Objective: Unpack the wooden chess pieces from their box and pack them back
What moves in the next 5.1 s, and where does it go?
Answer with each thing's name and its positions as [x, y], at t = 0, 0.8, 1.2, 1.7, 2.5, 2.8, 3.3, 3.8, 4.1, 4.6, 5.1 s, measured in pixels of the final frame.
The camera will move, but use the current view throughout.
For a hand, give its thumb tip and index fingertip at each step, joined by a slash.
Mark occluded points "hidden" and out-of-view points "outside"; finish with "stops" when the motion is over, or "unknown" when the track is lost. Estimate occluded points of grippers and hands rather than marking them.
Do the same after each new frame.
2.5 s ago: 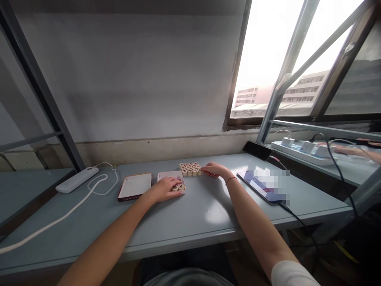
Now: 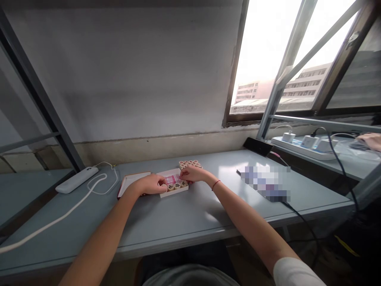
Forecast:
round wooden chess piece: [182, 177] [179, 169] [187, 176] hidden hidden hidden hidden hidden hidden hidden hidden
round wooden chess piece: [166, 188] [173, 170] [172, 168] [176, 171] [186, 173] stops
round wooden chess piece: hidden hidden hidden hidden hidden hidden hidden hidden [177, 181] [178, 180] [179, 171]
left hand: [165, 190]/[166, 191] [176, 171]/[176, 170] [173, 170]/[173, 167] [177, 175]/[178, 169] [180, 184]/[182, 181] [180, 184]/[181, 181] [180, 191]/[180, 184] [177, 191]/[177, 186] [169, 195]/[167, 188] [169, 185]/[164, 188] [176, 171]/[176, 171]
right hand: [183, 179]/[182, 182] [178, 173]/[178, 174] [188, 174]/[194, 177] [177, 172]/[182, 176] [184, 171]/[193, 177] [183, 172]/[194, 177] [187, 180]/[194, 178] [189, 177]/[193, 179] [179, 185]/[177, 178] [178, 190]/[179, 183] [176, 176]/[178, 177]

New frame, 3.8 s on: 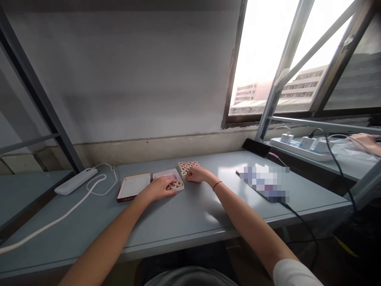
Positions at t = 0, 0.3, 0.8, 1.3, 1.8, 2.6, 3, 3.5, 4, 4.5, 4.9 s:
round wooden chess piece: hidden [177, 182] [178, 181] [179, 172] [191, 175] hidden hidden hidden hidden hidden hidden
round wooden chess piece: hidden hidden hidden [172, 172] [168, 168] [193, 168] [190, 173] stops
round wooden chess piece: hidden hidden hidden hidden hidden hidden [162, 181] [163, 182] [177, 175] [191, 171] [196, 176]
left hand: [177, 192]/[177, 187] [169, 196]/[167, 189] [169, 186]/[164, 189] [176, 172]/[176, 172] [169, 173]/[170, 166] [169, 178]/[171, 175] [163, 182]/[165, 183] [163, 182]/[165, 184] [176, 177]/[178, 176] [177, 181]/[178, 175] [175, 190]/[171, 190]
right hand: [189, 178]/[193, 180] [179, 186]/[177, 179] [178, 191]/[179, 184] [176, 178]/[178, 178] [191, 178]/[198, 178] [192, 170]/[199, 172] [191, 174]/[197, 177] [193, 180]/[198, 180] [179, 172]/[183, 179] [190, 174]/[195, 175] [200, 179]/[204, 178]

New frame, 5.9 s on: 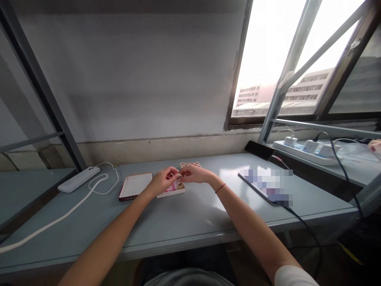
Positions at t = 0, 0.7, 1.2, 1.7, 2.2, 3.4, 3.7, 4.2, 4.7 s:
round wooden chess piece: [180, 175] [197, 174] stops
round wooden chess piece: hidden [181, 186] [180, 185] [179, 182] [203, 174] hidden hidden hidden hidden
round wooden chess piece: hidden hidden hidden hidden [180, 188] [178, 178] [178, 176] [182, 170] [203, 171]
left hand: [179, 174]/[178, 175] [181, 192]/[183, 181] [179, 190]/[182, 184] [176, 190]/[183, 181] [181, 188]/[180, 181] [174, 180]/[177, 179] [173, 181]/[178, 171] stops
right hand: [178, 181]/[182, 182] [194, 176]/[203, 180] [198, 182]/[206, 180] [181, 187]/[183, 184] [202, 172]/[209, 175] [180, 181]/[176, 178] [177, 182]/[177, 178] [180, 172]/[180, 169] [204, 174]/[203, 170]

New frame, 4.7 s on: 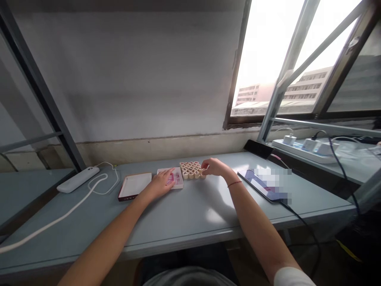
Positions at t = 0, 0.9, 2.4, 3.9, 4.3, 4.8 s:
folded pink-lined chessboard sheet: [175, 179] [175, 179] [164, 178] [203, 187] stops
left hand: [174, 182]/[175, 170] [175, 182]/[176, 174] [162, 190]/[159, 181] [165, 188]/[160, 192] [168, 200]/[165, 204] [168, 199]/[166, 203]
right hand: [204, 174]/[202, 170] [208, 181]/[207, 176] [170, 177]/[170, 175] [172, 198]/[175, 199] [174, 197]/[175, 200] [174, 195]/[175, 198]

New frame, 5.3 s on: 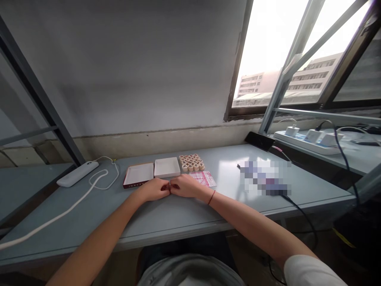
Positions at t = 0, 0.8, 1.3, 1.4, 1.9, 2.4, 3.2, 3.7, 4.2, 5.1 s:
white box tray: [167, 168] [167, 168] [167, 168] [167, 168] [170, 177] [171, 180] [175, 190] [177, 189] [179, 193] [179, 193]
folded pink-lined chessboard sheet: [203, 179] [203, 179] [203, 179] [203, 179] [202, 180] [193, 174] [172, 188] [174, 189] [177, 194] [177, 194]
round wooden chess piece: hidden hidden hidden hidden hidden hidden hidden hidden [179, 161] [166, 163]
left hand: [167, 191]/[166, 195] [167, 191]/[166, 195] [171, 183]/[170, 186] [170, 179]/[171, 178] [174, 186]/[175, 188] [160, 168]/[159, 171] [164, 176]/[166, 177] [165, 176]/[166, 177] [167, 178]/[169, 180] [171, 168]/[171, 160]
right hand: [173, 187]/[175, 190] [173, 187]/[175, 190] [181, 174]/[185, 179] [190, 168]/[193, 173] [207, 177]/[208, 177] [197, 168]/[196, 171] [178, 176]/[174, 177] [179, 176]/[177, 177] [179, 159]/[179, 158] [168, 163]/[169, 162]

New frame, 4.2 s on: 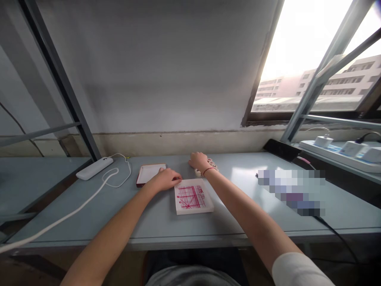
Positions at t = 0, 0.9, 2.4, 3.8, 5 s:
round wooden chess piece: [192, 164] [182, 165] [179, 184] stops
round wooden chess piece: hidden hidden hidden [184, 168] [188, 182]
left hand: [180, 180]/[181, 182] [186, 171]/[186, 162] [179, 177]/[181, 179] [189, 173]/[188, 161] [186, 188]/[188, 185]
right hand: [192, 161]/[192, 160] [183, 165]/[184, 164] [182, 183]/[183, 178] [185, 168]/[184, 168] [193, 185]/[190, 183]

